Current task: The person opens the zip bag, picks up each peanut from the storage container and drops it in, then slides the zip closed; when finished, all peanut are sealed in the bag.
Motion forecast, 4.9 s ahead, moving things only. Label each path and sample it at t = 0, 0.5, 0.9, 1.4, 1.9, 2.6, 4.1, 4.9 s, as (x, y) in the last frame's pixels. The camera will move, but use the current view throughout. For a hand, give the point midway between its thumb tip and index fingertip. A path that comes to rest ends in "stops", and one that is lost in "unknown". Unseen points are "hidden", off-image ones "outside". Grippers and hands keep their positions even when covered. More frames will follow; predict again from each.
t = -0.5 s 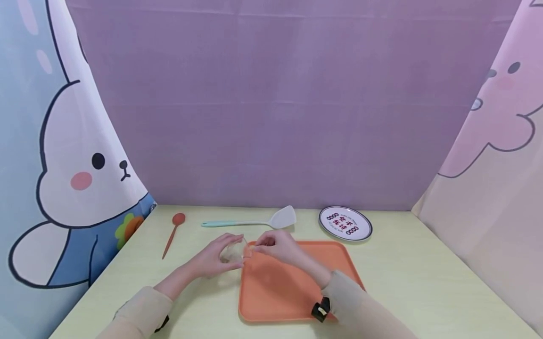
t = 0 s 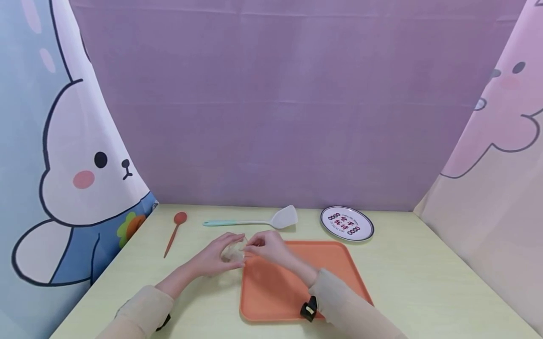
clear zip bag with peanuts: (233, 255) (233, 255) (232, 254) (229, 256) (232, 260) (282, 242) (284, 248) (280, 246)
left hand: (243, 250) (244, 250) (242, 244) (234, 231) (229, 232) (266, 226) (272, 230) (263, 228)
right hand: (243, 250) (246, 248) (246, 251) (239, 259) (240, 243) (294, 224) (282, 230) (297, 230)

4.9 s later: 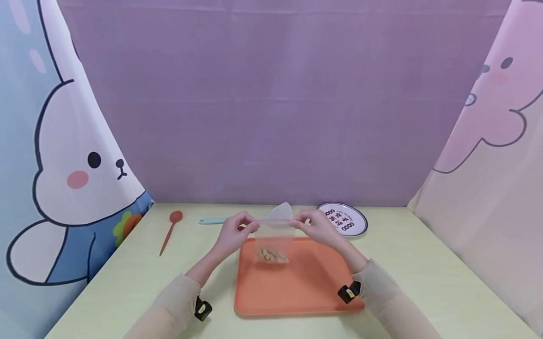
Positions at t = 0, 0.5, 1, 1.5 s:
clear zip bag with peanuts: (273, 243) (268, 239) (227, 247) (213, 265)
left hand: (256, 225) (248, 223) (211, 228) (199, 239)
right hand: (289, 227) (282, 220) (243, 229) (234, 234)

